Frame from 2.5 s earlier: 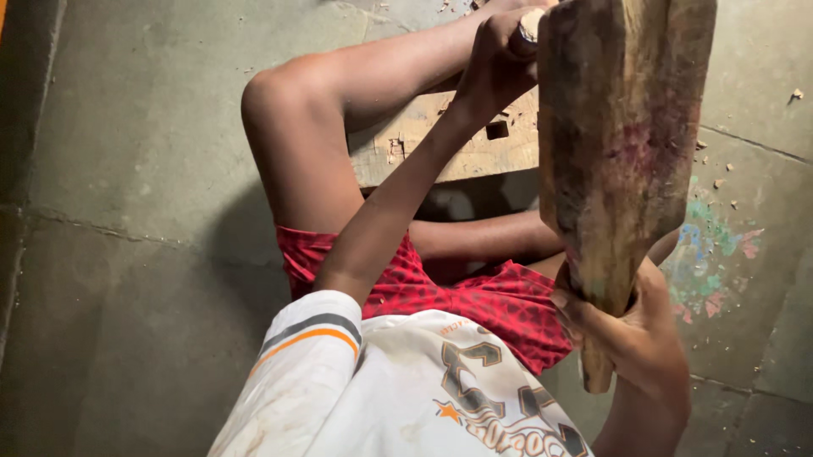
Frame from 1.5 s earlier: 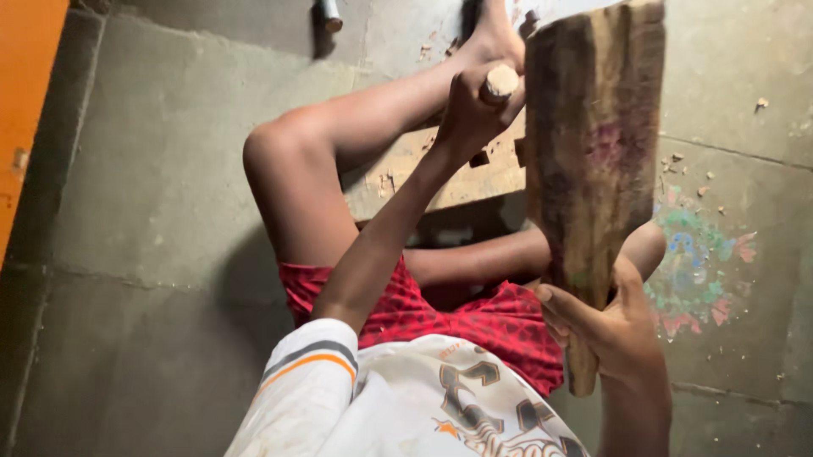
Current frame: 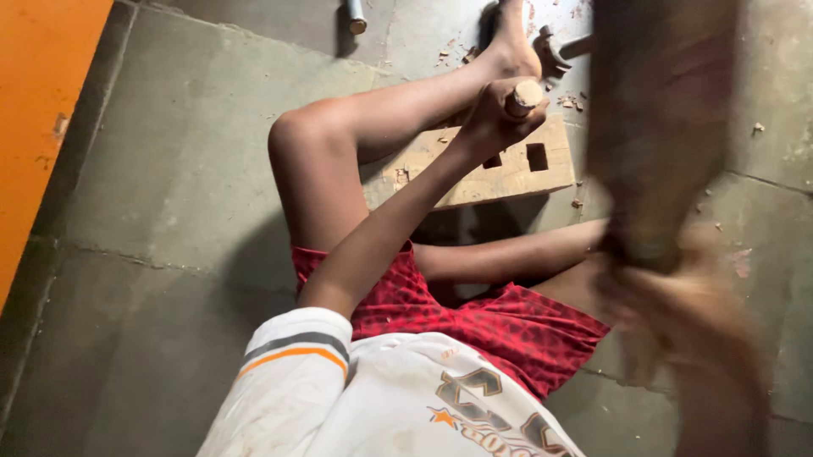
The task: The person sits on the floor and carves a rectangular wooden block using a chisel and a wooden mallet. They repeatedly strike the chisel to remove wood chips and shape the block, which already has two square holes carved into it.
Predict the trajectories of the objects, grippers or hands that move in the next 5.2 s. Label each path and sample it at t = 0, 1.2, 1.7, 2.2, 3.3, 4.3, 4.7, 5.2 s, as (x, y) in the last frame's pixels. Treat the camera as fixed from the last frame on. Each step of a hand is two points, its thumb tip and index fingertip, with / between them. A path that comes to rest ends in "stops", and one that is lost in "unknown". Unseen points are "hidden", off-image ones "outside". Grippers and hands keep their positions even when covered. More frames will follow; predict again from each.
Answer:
wooden mallet: (661, 133) (589, 172) (552, 222) (544, 224) (535, 209) (535, 214) (540, 219) (756, 206)
wooden-handled chisel: (520, 104) (499, 122) (479, 128) (489, 148) (479, 77) (545, 95) (545, 122) (552, 125)
left hand: (543, 105)/(530, 107) (530, 126)/(515, 131) (521, 121)/(501, 134) (532, 128)/(515, 137) (489, 95)/(497, 66) (583, 112)/(561, 103) (582, 130)/(565, 116) (579, 138)/(571, 126)
right hand: (575, 265)/(590, 255) (544, 287)/(555, 286) (521, 275)/(529, 268) (512, 275)/(518, 272) (498, 265)/(508, 264) (502, 265)/(512, 259) (506, 264)/(520, 263) (649, 305)/(657, 286)

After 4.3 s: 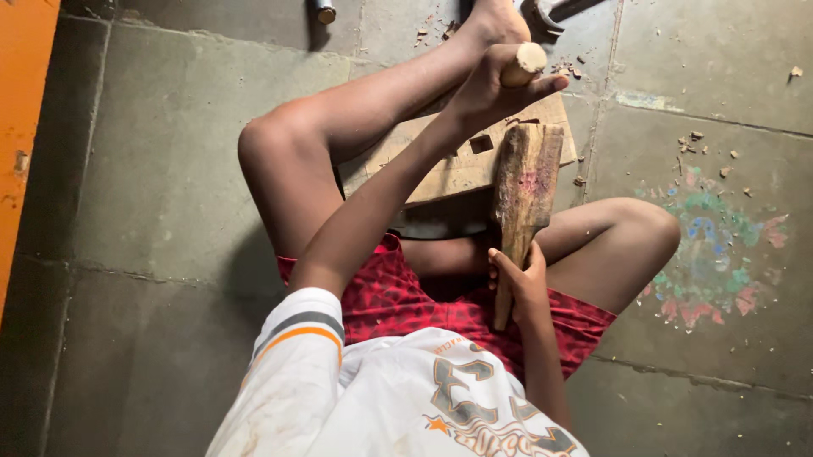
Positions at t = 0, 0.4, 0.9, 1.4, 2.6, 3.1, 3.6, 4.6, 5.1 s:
wooden mallet: (525, 198) (530, 203) (736, 184) (754, 237) (592, 166) (587, 175) (592, 164) (625, 166) (515, 188)
wooden-handled chisel: (517, 71) (516, 102) (525, 104) (536, 102) (527, 102) (523, 102) (529, 95) (542, 92) (400, 114)
left hand: (559, 86)/(536, 78) (557, 107)/(538, 93) (555, 115)/(546, 103) (558, 115)/(550, 108) (549, 120)/(541, 112) (549, 129)/(544, 119) (553, 127)/(554, 111) (561, 110)/(544, 104) (444, 106)/(430, 109)
right hand: (491, 253)/(504, 246) (494, 253)/(511, 250) (616, 297)/(626, 276) (639, 267)/(662, 260) (563, 260)/(577, 252) (565, 275)/(572, 271) (561, 265)/(570, 248) (558, 251)/(579, 246) (484, 254)/(500, 235)

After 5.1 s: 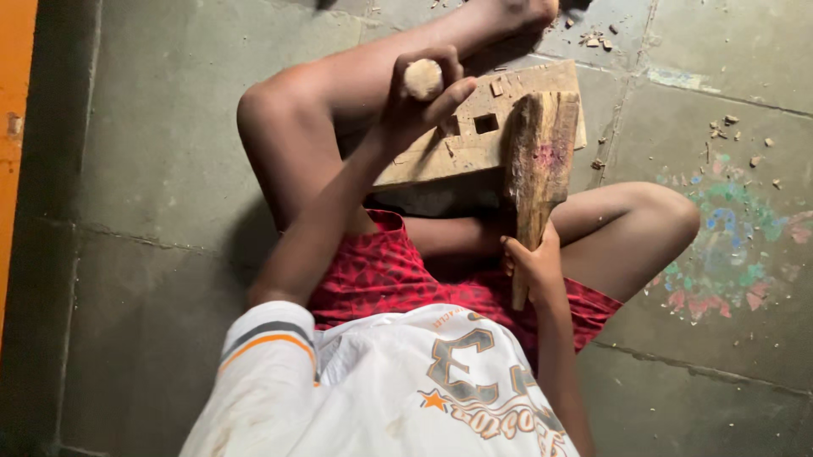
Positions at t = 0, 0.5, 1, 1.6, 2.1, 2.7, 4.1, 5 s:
wooden mallet: (540, 171) (537, 167) (534, 164) (534, 163) (524, 167) (521, 163) (528, 167) (528, 168)
wooden-handled chisel: (426, 89) (424, 65) (448, 53) (503, 13) (506, 28) (500, 26) (508, 36) (505, 41)
left hand: (474, 81)/(458, 84) (473, 46)/(464, 56) (493, 38)/(471, 57) (497, 19)/(526, 11) (541, 41)/(527, 42) (537, 29)/(521, 36) (532, 29)/(530, 37) (545, 45)/(526, 39)
right hand: (502, 238)/(520, 219) (498, 235)/(516, 215) (496, 230)/(513, 215) (490, 224)/(506, 207) (477, 226)/(497, 217) (476, 218)/(496, 216) (482, 218)/(500, 216) (485, 210)/(503, 206)

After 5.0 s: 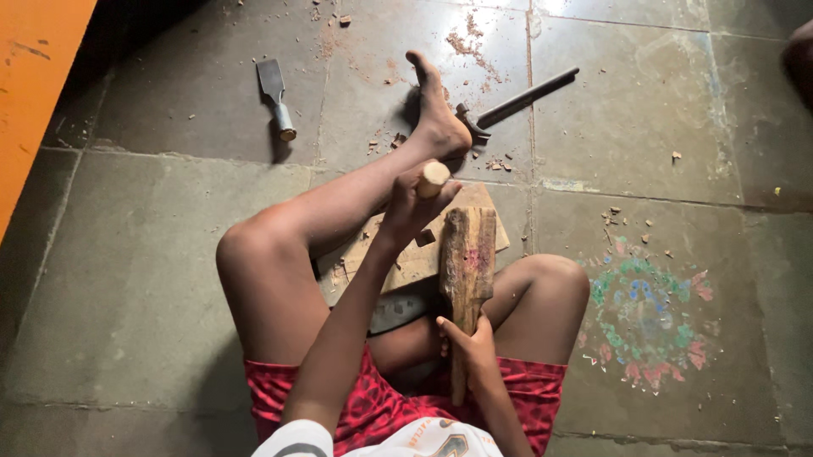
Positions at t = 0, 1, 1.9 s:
wooden-handled chisel: (428, 187) (369, 180) (408, 181)
left hand: (458, 186)/(443, 184) (399, 161)/(387, 173) (439, 177)/(433, 176)

